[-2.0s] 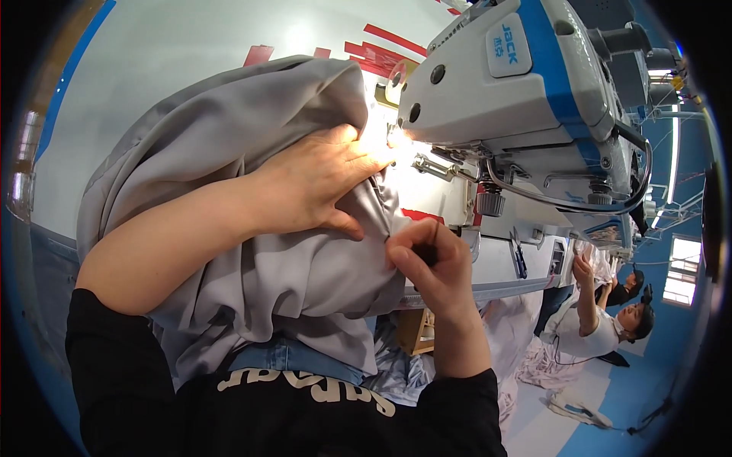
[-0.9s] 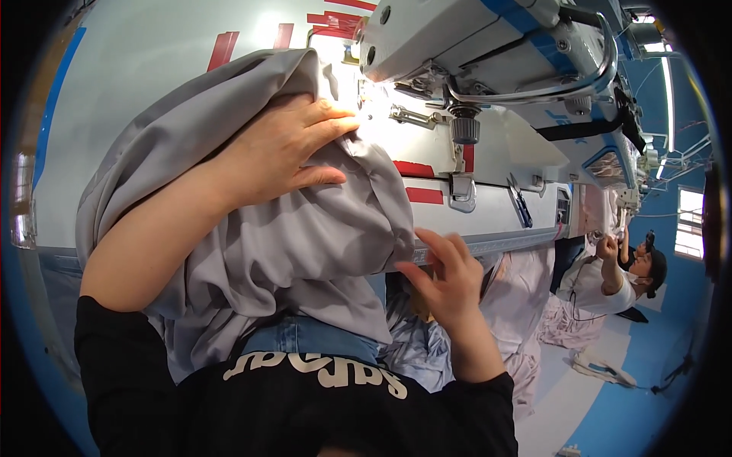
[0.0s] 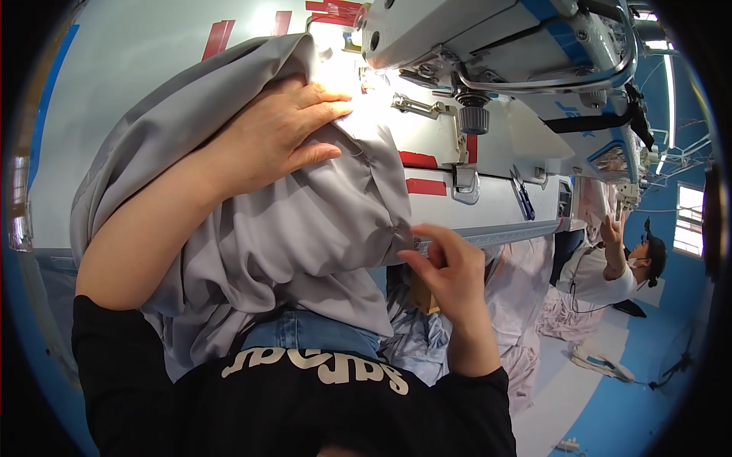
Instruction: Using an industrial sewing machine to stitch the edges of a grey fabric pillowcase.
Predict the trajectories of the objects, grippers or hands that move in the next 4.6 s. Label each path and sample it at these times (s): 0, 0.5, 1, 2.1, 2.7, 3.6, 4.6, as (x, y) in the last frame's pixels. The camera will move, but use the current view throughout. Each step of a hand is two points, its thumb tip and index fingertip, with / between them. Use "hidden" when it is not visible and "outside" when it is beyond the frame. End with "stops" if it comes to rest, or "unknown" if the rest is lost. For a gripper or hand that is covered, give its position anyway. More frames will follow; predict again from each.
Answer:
grey fabric pillowcase: (257, 210) (254, 209) (264, 205) (273, 211) (229, 235) (213, 222) (213, 211)
thin pointed awl: (461, 246) (445, 228) (482, 235) hidden (322, 320) (351, 141) (341, 168)
right hand: (420, 247)/(424, 240) (397, 242)/(403, 240) (442, 238)/(447, 232) (462, 212)/(465, 214) (322, 282)/(324, 275) (325, 154)/(327, 157) (365, 190)/(349, 160)

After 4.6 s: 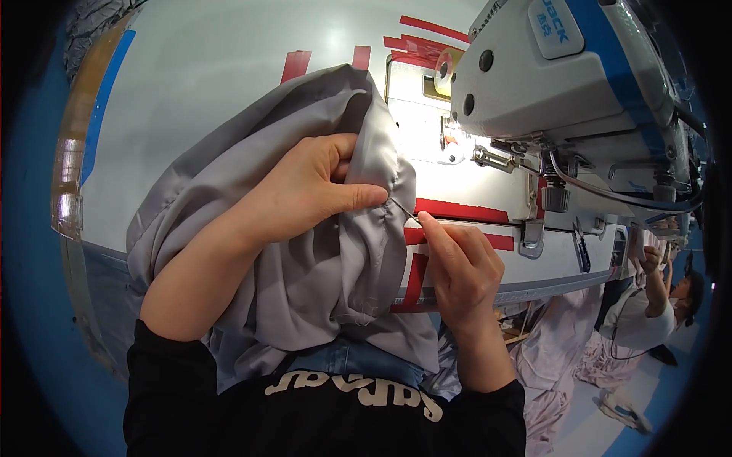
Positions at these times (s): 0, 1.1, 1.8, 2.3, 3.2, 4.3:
right hand: (436, 242)/(426, 214) (428, 244)/(423, 212) (427, 243)/(421, 211) (429, 241)/(424, 211) (433, 241)/(425, 212) (463, 235)/(459, 227)

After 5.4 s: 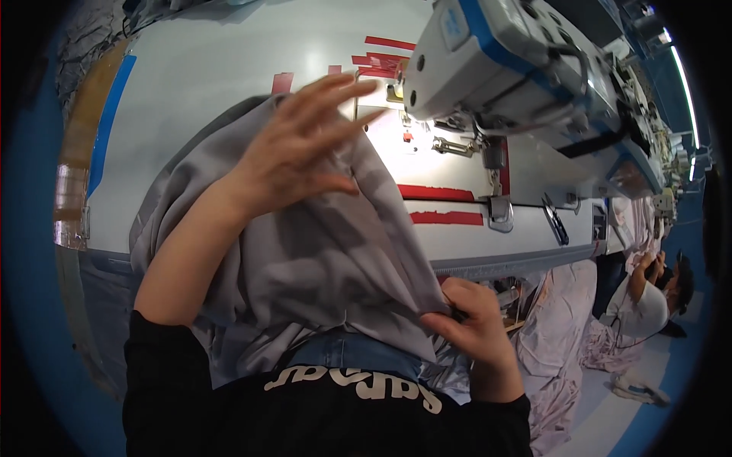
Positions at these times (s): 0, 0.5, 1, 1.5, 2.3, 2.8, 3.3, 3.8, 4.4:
grey fabric pillowcase: (292, 246) (327, 309) (300, 301) (326, 300) (310, 317) (298, 320) (295, 321) (308, 320) (305, 323)
thin pointed awl: hidden (527, 339) (444, 324) hidden hidden hidden hidden hidden hidden
left hand: (356, 138)/(359, 96) (339, 244)/(349, 218) (299, 255)/(308, 229) (349, 328)/(348, 312) (377, 338)/(371, 348) (355, 356)/(342, 365) (349, 346)/(338, 358) (354, 349)/(340, 360) (370, 337)/(353, 339)
right hand: (421, 322)/(439, 314) (483, 360)/(491, 345) (426, 342)/(428, 343) (500, 308)/(502, 308) (384, 339)/(384, 336) (366, 350)/(372, 351) (357, 353)/(365, 358) (373, 350)/(380, 357) (560, 221)/(562, 214)

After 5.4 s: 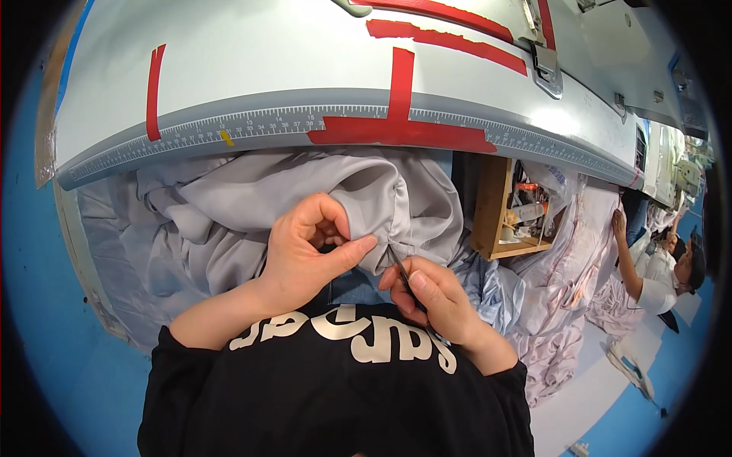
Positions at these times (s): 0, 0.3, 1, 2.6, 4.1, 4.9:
grey fabric pillowcase: (274, 200) (279, 200) (281, 200) (327, 252) (302, 66) (295, 49)
dark thread snips: (406, 280) (407, 279) (407, 276) (451, 339) hidden (621, 130)
left hand: (370, 242)/(341, 232) (374, 244)/(345, 236) (378, 254)/(352, 246) (339, 279)/(341, 250) outside outside
right hand: (414, 270)/(383, 286) (417, 274)/(386, 291) (417, 274)/(390, 296) (429, 301)/(441, 298) (593, 124)/(611, 104) (436, 97)/(410, 49)

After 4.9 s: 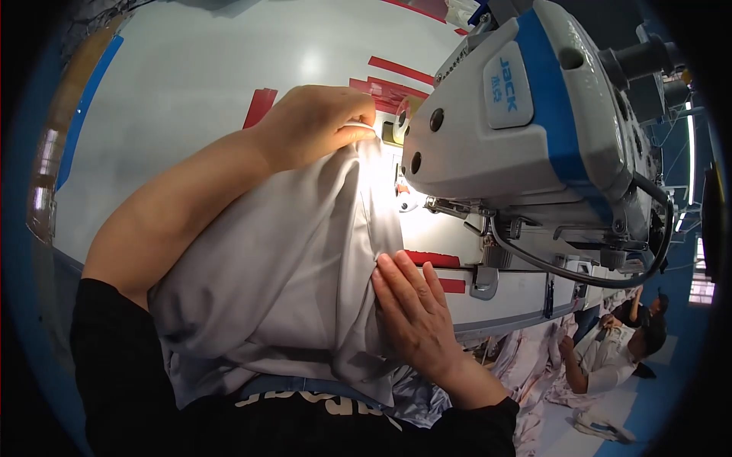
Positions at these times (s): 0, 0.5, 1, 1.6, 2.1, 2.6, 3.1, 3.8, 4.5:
grey fabric pillowcase: (286, 268) (300, 258) (285, 265) (277, 261) (274, 240) (267, 247) (270, 254) (270, 238) (286, 248)
left hand: (372, 135)/(357, 122) (397, 98)/(408, 75) (272, 198)/(277, 130) (365, 289)/(392, 236) (363, 285)/(378, 236) (330, 220)/(335, 226) (345, 224)/(332, 235) (357, 276)/(384, 222) (359, 280)/(402, 230)
right hand: (389, 310)/(375, 273) (379, 293)/(388, 245) (375, 330)/(370, 330) (374, 354)/(374, 346) (367, 332)/(378, 321) (213, 386)/(198, 365) (352, 300)/(351, 291) (390, 295)/(376, 285) (404, 289)/(387, 276)

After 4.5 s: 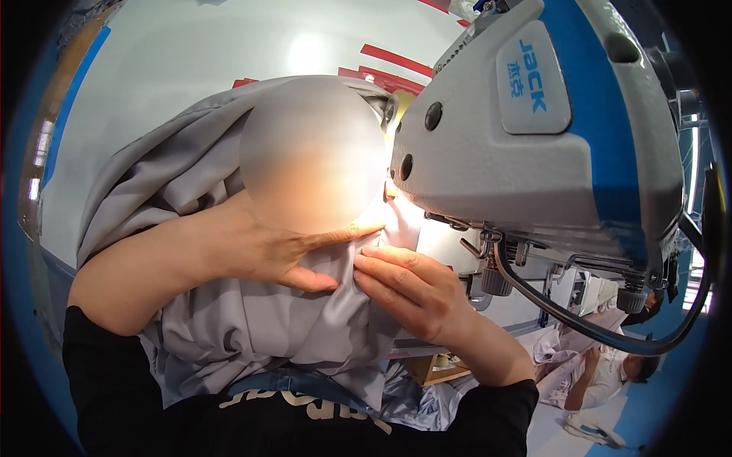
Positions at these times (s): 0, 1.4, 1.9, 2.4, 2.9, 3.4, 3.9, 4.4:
grey fabric pillowcase: (252, 240) (268, 242) (268, 244) (264, 235) (262, 246) (250, 319) (257, 331) (259, 301)
left hand: (331, 278)/(382, 226) (341, 269)/(386, 219) (342, 274)/(378, 225) (344, 253)/(383, 213) (279, 338)/(306, 269) (234, 331)/(268, 251) (259, 331)/(274, 308) (345, 427)/(334, 418)
right hand: (381, 292)/(361, 276) (381, 294)/(367, 278) (385, 295)/(371, 279) (390, 286)/(372, 265) (351, 417)/(340, 411) (388, 389)/(400, 370) (319, 416)/(332, 417) (350, 402)/(364, 402)

